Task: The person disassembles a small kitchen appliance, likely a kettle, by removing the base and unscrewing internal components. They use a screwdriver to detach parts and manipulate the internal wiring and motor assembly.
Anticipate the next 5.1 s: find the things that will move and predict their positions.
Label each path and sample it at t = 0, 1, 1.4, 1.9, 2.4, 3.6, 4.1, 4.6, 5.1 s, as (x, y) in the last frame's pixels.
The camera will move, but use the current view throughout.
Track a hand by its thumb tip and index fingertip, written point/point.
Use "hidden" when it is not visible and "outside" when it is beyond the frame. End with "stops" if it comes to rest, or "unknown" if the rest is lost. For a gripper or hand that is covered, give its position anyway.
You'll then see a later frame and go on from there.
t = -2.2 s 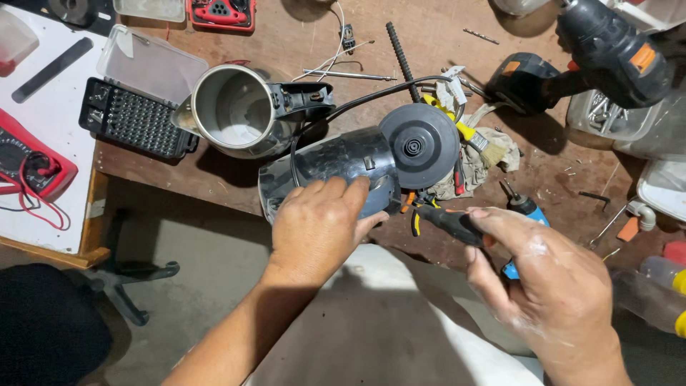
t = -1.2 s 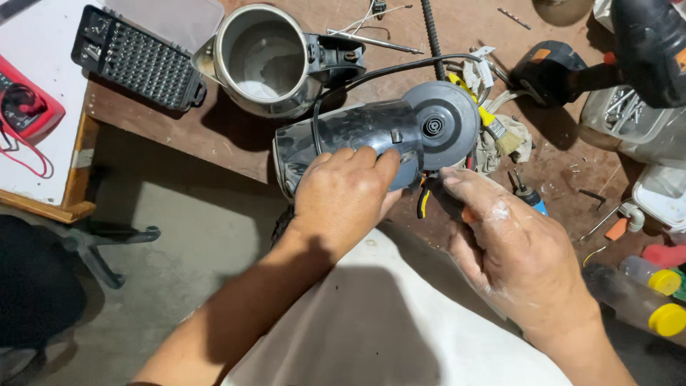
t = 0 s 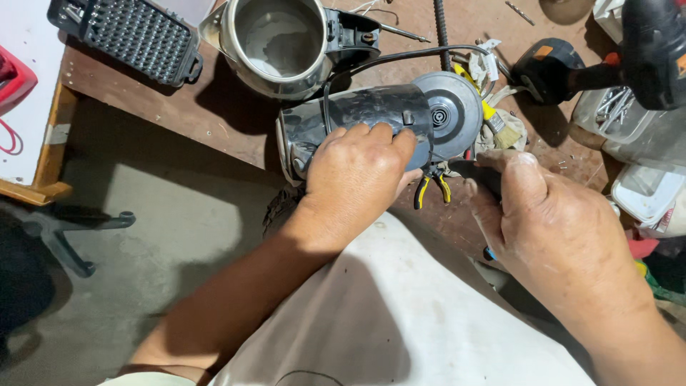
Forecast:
black kettle with grey-blue handle: (356, 131) (361, 124) (363, 116) (365, 116) (349, 120) (343, 129) (342, 131) (344, 141) (368, 149)
black and orange screwdriver: (474, 174) (461, 149) (497, 148) (488, 164) (474, 150) (446, 146) hidden hidden hidden
left hand: (413, 180)/(395, 155) (428, 154)/(424, 156) (419, 148)/(430, 129) (411, 149)/(412, 147) (431, 152)/(427, 154) (426, 144)/(419, 145) (414, 144)/(417, 139) (440, 132)/(402, 138) (432, 144)/(411, 140)
right hand: (474, 192)/(514, 185) (513, 147)/(475, 144) (541, 121)/(500, 144) (546, 158)/(480, 155) (461, 162)/(511, 160) (482, 169)/(473, 155) (493, 173)/(468, 159) (447, 172)/(457, 121) (457, 142)/(503, 137)

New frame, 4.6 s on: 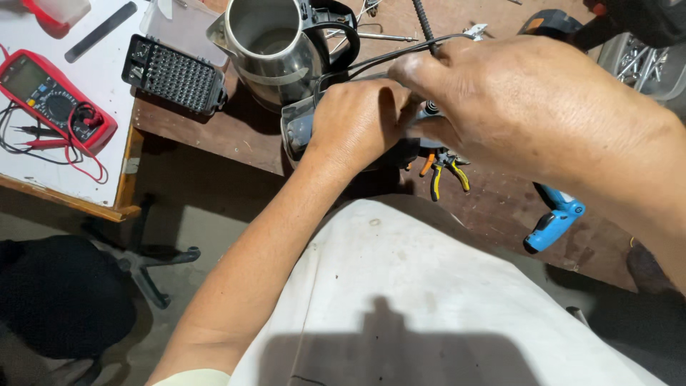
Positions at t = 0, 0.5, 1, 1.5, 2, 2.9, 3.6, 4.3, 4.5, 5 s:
black kettle with grey-blue handle: (338, 123) (357, 125) (369, 137) (387, 145) (388, 148) (385, 156) (389, 157) (360, 106) (358, 108) (362, 102)
black and orange screwdriver: hidden hidden hidden hidden hidden hidden hidden (462, 99) (453, 111) (465, 119)
left hand: (421, 99)/(392, 114) (415, 111)/(397, 113) (396, 114)/(397, 120) (418, 111)/(419, 118) (425, 112)/(388, 119) (401, 118)/(407, 117) (413, 138)/(412, 94) (414, 149)/(406, 110) (413, 152)/(408, 113) (418, 146)/(409, 110)
right hand: (423, 126)/(419, 76) (419, 91)/(463, 79) (438, 115)/(432, 73) (466, 87)/(472, 90) (462, 120)/(443, 123) (430, 137)/(432, 97) (446, 121)/(440, 108) (474, 116)/(484, 88) (470, 157)/(481, 120) (462, 166)/(487, 134)

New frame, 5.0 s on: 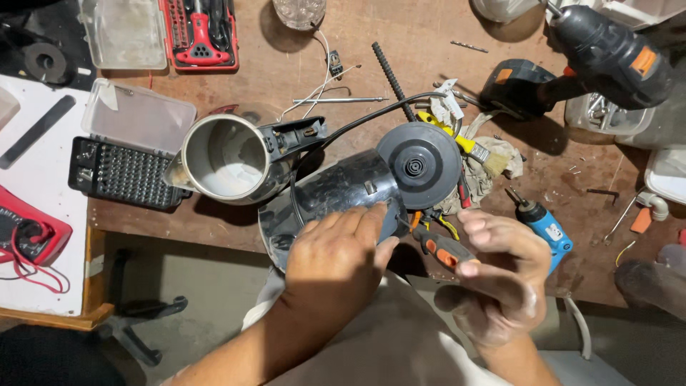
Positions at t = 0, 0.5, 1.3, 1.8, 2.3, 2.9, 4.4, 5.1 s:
black kettle with grey-blue handle: (330, 204) (333, 198) (331, 196) (333, 195) (333, 196) (333, 198) (329, 206) (332, 222)
black and orange screwdriver: (442, 249) (438, 248) (448, 239) (443, 238) (464, 246) (440, 248) (478, 244) (414, 232)
left hand: (396, 245)/(381, 208) (394, 239)/(380, 204) (391, 235)/(378, 204) (393, 238)/(381, 206) (392, 236)/(381, 207) (392, 243)/(382, 208) (332, 272)/(322, 229) (296, 279)/(282, 232)
right hand: (446, 307)/(468, 268) (449, 283)/(467, 274) (482, 269)/(480, 263) (451, 291)/(470, 263) (497, 273)/(496, 267) (444, 303)/(469, 277) (481, 269)/(497, 240) (394, 261)/(390, 224)

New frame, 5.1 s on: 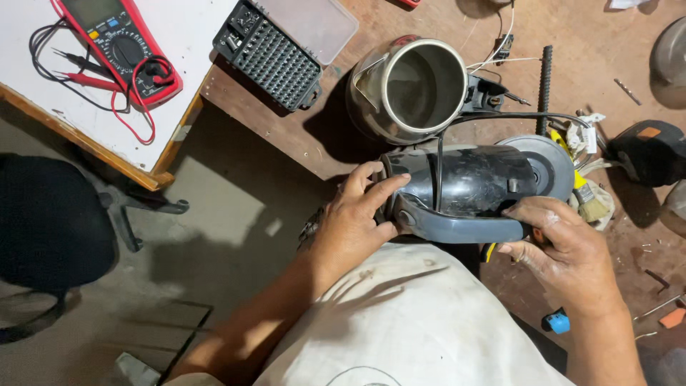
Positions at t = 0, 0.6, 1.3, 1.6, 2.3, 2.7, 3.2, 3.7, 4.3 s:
black kettle with grey-blue handle: (456, 191) (481, 208) (493, 219) (531, 214) (543, 213) (617, 244) (529, 186) (489, 188) (505, 182)
black and orange screwdriver: (538, 234) (569, 244) (553, 254) (586, 253) (673, 228) outside (576, 232) (543, 208) hidden
round grey kettle power base with cord: (533, 172) (533, 172) (548, 191) (589, 193) outside (667, 194) (586, 179) (556, 178) hidden
long thin metal tool: (506, 93) (506, 93) (506, 93) (506, 93) (506, 93) (506, 93) (506, 93) (506, 93) (493, 80)
left hand: (389, 227)/(403, 179) (451, 264)/(470, 230) (515, 197)/(496, 157) (560, 172)/(531, 145) (470, 165)/(464, 177) (583, 262)/(566, 239) (504, 255)/(527, 225) (466, 242)/(482, 213) (514, 238)/(507, 203)
right hand: (501, 252)/(510, 217) (533, 262)/(542, 228) (568, 224)/(552, 202) (608, 214)/(593, 194) (644, 206)/(657, 175) outside (576, 223)/(559, 216) (545, 207)/(557, 184) (519, 96)/(521, 98)

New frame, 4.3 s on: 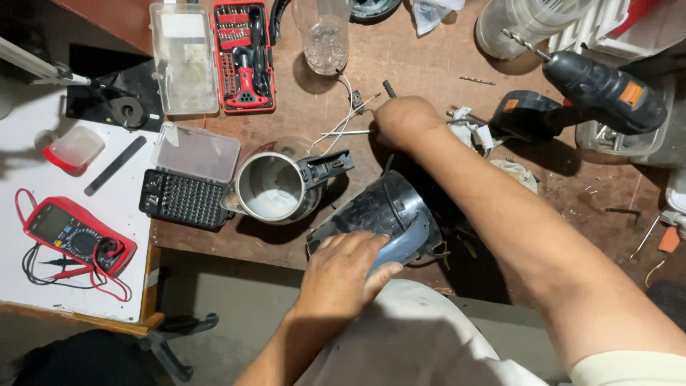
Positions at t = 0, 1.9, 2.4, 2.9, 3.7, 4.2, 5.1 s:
black kettle with grey-blue handle: (373, 225) hidden hidden (379, 243) (362, 233) (362, 233) (368, 236)
long thin metal tool: (359, 132) hidden hidden hidden (481, 246) (475, 232) (519, 219)
right hand: (384, 135)/(391, 132) (520, 218)/(514, 186) unknown

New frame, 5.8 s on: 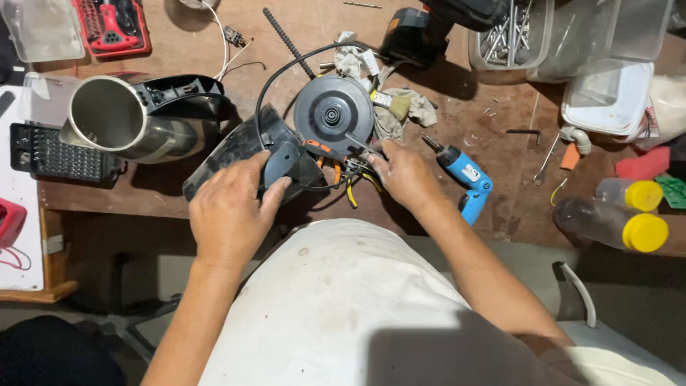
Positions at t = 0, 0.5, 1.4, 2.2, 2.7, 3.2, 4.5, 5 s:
black kettle with grey-blue handle: (249, 163) (247, 163) (231, 174) stops
black and orange screwdriver: (320, 147) (320, 147) (298, 144) (282, 182) (274, 181) (268, 174) (258, 174) (264, 174)
long thin metal tool: (367, 147) (396, 149) hidden hidden hidden hidden hidden hidden
right hand: (370, 158)/(374, 150) (400, 159)/(410, 152) (303, 156)/(327, 117) (287, 195)/(298, 179) (291, 197)/(294, 170) (293, 192)/(298, 161) (284, 189)/(285, 159) (281, 185)/(283, 164)

